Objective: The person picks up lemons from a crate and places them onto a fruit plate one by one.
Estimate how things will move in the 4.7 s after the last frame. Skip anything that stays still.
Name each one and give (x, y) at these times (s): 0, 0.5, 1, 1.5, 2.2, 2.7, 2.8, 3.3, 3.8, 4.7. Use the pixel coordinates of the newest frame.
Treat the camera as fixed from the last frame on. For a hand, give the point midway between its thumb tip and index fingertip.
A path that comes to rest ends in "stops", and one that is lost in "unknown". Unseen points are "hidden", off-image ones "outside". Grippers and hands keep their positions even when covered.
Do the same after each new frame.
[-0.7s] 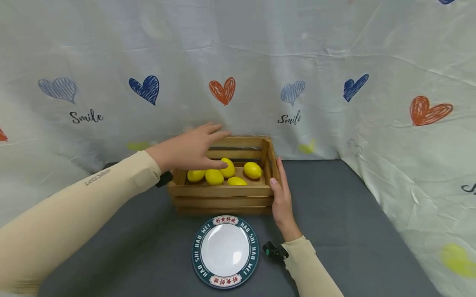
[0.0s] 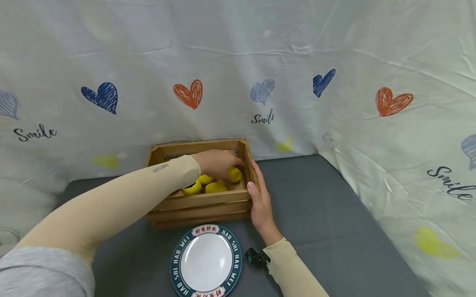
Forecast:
yellow lemon: (234, 175) (235, 175) (234, 176) (220, 167) (181, 185) (186, 216) (191, 224) (197, 245) (199, 249) (193, 246)
left hand: (235, 173) (235, 178) (234, 179) (224, 171) (181, 189) (186, 221) (189, 228) (195, 246) (197, 249) (209, 224)

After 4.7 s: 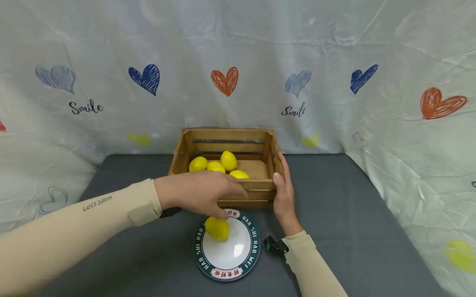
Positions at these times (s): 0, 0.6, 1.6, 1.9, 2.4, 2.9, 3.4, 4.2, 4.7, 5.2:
yellow lemon: (239, 176) (239, 176) (245, 177) (245, 177) (244, 175) (236, 163) (227, 164) (238, 192) (243, 214) (241, 223)
left hand: (237, 209) (248, 165) (246, 178) (245, 179) (244, 177) (238, 168) (228, 169) (239, 198) (244, 218) (241, 227)

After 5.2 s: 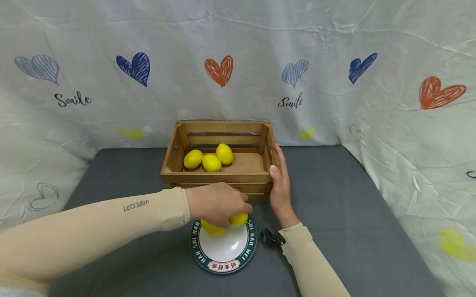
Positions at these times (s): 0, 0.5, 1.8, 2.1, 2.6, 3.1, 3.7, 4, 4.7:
left hand: (238, 221) (238, 221) (240, 219) (250, 198) (237, 158) (234, 160) (231, 162) (228, 162) (227, 161)

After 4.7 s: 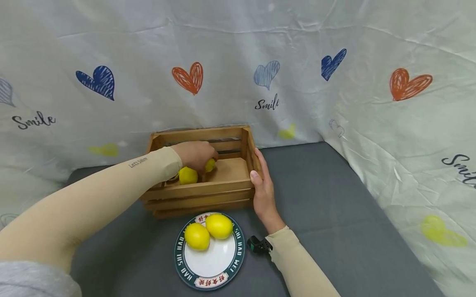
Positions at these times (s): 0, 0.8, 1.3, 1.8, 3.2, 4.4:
yellow lemon: (209, 165) (191, 163) (177, 167) (171, 194) (186, 268) (187, 258)
left hand: (208, 168) (193, 168) (182, 173) (176, 200) (182, 272) (186, 226)

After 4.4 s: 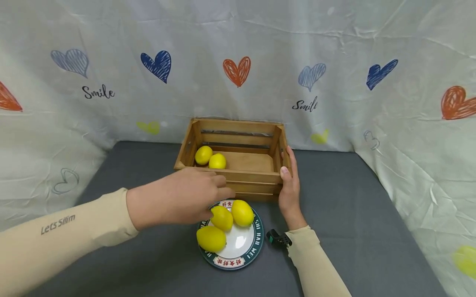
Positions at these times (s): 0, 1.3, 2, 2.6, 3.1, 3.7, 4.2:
yellow lemon: (217, 162) (217, 162) (223, 164) (225, 159) (222, 149) (218, 153) (229, 195)
left hand: (220, 207) (223, 163) (226, 168) (225, 164) (223, 157) (222, 162) (231, 204)

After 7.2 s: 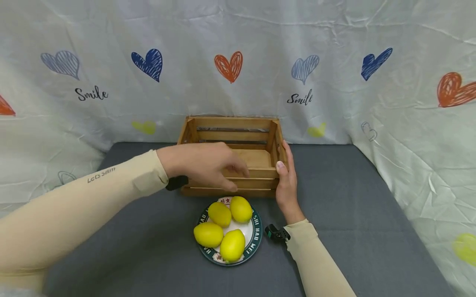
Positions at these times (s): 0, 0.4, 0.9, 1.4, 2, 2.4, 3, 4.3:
yellow lemon: (201, 153) (201, 153) (201, 153) (202, 155) (201, 156) (204, 154) (215, 145) (239, 190)
left hand: (240, 186) (229, 145) (219, 150) (206, 161) (199, 162) (208, 158) (217, 151) (243, 198)

